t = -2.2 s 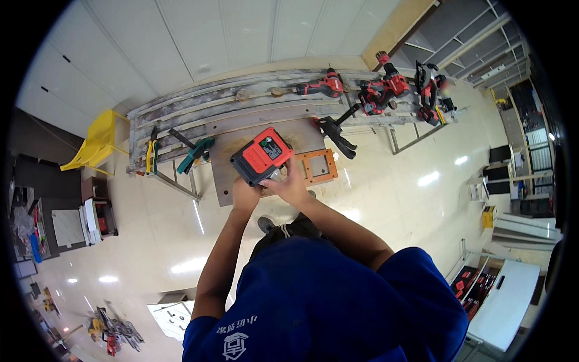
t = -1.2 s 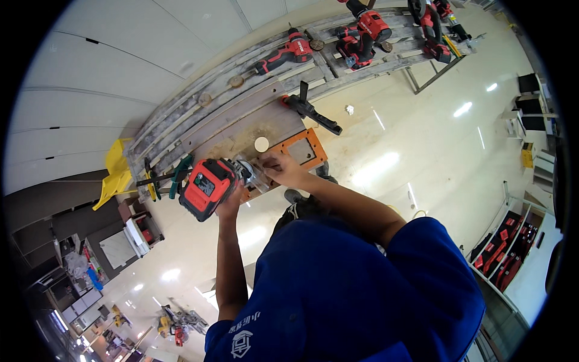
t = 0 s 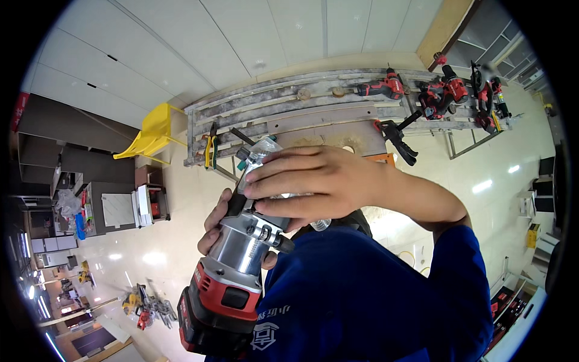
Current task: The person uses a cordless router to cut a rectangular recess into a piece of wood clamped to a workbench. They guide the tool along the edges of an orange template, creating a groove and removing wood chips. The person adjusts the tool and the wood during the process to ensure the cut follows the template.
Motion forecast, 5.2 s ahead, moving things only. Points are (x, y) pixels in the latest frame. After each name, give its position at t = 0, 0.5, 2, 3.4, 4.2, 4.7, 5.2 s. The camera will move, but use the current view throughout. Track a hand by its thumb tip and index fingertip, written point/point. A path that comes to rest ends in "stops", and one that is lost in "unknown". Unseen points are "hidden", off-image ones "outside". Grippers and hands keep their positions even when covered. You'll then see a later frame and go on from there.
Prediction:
red and silver cordless router: (239, 251) (214, 255) (223, 244) (264, 213) (262, 213) (272, 235) (260, 222)
left hand: (263, 273)/(218, 207) (255, 255)/(185, 227) (224, 255)/(199, 197) (222, 215)/(275, 193) (232, 195)/(290, 188) (248, 203)/(283, 195) (248, 240)/(281, 198)
right hand: (292, 232)/(264, 206) (254, 214)/(231, 205) (275, 215)/(286, 198) (288, 163)/(299, 166) (273, 212)/(256, 184) (231, 225)/(227, 205) (231, 253)/(256, 254)

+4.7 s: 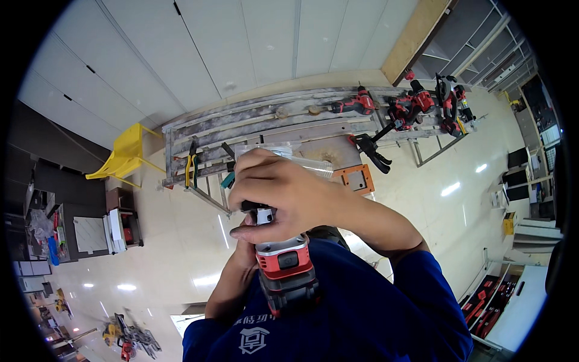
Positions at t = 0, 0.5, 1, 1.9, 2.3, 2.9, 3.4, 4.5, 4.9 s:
red and silver cordless router: (277, 243) (272, 226) (274, 230) (269, 228) (265, 233) (275, 231) (271, 235) (260, 234) (277, 233)
left hand: (246, 215)/(276, 206) (256, 249)/(280, 207) (266, 245)/(287, 203) (257, 219)/(281, 198) (242, 225)/(281, 200) (244, 214)/(284, 196) (238, 220)/(278, 200) (220, 215)/(259, 206) (257, 202)/(285, 222)
right hand: (244, 232)/(242, 210) (254, 256)/(284, 251) (263, 265)/(271, 227) (249, 234)/(258, 222) (253, 222)/(271, 214) (274, 200)/(285, 194) (270, 197)/(274, 177) (277, 257)/(271, 205) (289, 208)/(275, 207)

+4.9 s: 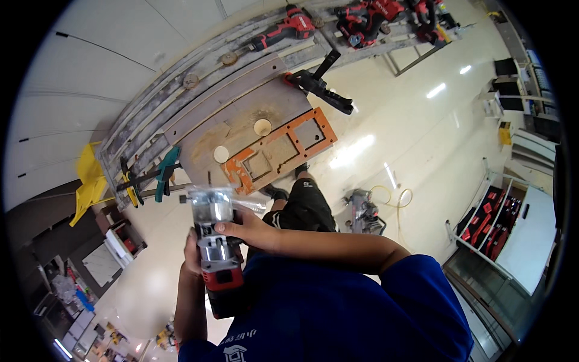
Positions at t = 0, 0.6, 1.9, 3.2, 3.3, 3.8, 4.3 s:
red and silver cordless router: (218, 251) (240, 242) (234, 238) (235, 236) (238, 226) (226, 232) (226, 229)
left hand: (184, 226)/(228, 226) (223, 219)/(241, 232) (216, 216)/(233, 229) (219, 207)/(247, 219) (220, 206)/(248, 219) (210, 203)/(240, 224) (207, 202)/(237, 226)
right hand: (215, 227)/(210, 214) (243, 204)/(231, 217) (242, 202)/(232, 211) (285, 204)/(286, 193) (280, 218)/(287, 208) (268, 221)/(274, 215) (268, 219)/(275, 220)

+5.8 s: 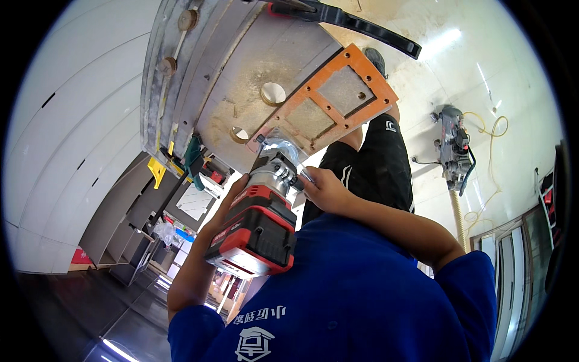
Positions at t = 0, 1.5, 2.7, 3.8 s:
red and silver cordless router: (264, 197) (244, 191) (246, 193) (239, 192)
left hand: (243, 173)/(268, 186) (279, 190)/(245, 146) (276, 193)/(242, 163) (271, 191)/(243, 160)
right hand: (294, 179)/(305, 188) (332, 128)/(338, 116) (345, 116)/(345, 97) (345, 114)/(343, 98)

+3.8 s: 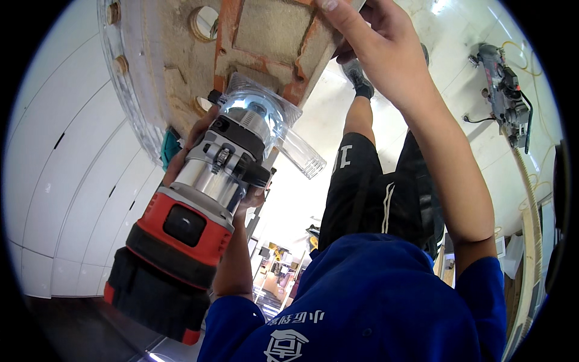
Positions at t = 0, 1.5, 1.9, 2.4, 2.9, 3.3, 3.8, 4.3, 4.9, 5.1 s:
red and silver cordless router: (204, 190) (211, 196) (212, 194) (219, 199) (227, 200) (214, 183) (200, 157) (197, 172) stops
left hand: (262, 180)/(201, 139) (255, 163)/(202, 126) (257, 164)/(204, 128) (257, 168)/(206, 131) (263, 173)/(210, 135) (261, 160)/(209, 130) (247, 130)/(202, 108) (251, 146)/(202, 124) stops
right hand: outside outside outside outside outside (381, 85)/(390, 60) (302, 278)/(285, 237) (310, 301)/(289, 267) stops

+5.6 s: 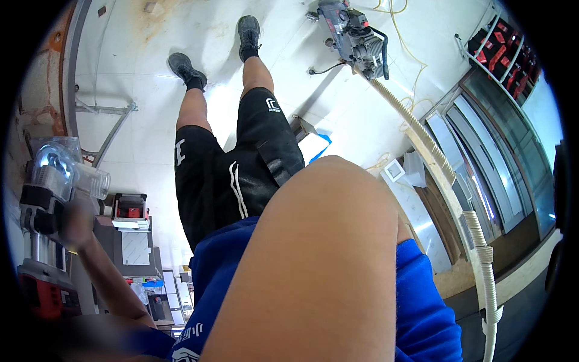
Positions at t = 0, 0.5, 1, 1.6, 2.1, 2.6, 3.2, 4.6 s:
red and silver cordless router: (49, 240) (50, 252) (68, 251) (66, 250) (65, 254) (61, 256) (70, 253) (61, 254)
left hand: (72, 198)/(40, 195) (67, 201)/(35, 197) (84, 212)/(41, 201) (89, 210)/(42, 204) (91, 213)/(39, 203) (92, 217)/(36, 197) (88, 217)/(42, 189) (82, 218)/(38, 189)
right hand: (167, 329)/(126, 307) (170, 335)/(123, 313) (140, 78)/(143, 66) (71, 93)/(98, 92) (70, 96)/(95, 95) (69, 98)/(95, 97) (72, 101)/(99, 96) (71, 101)/(100, 95)

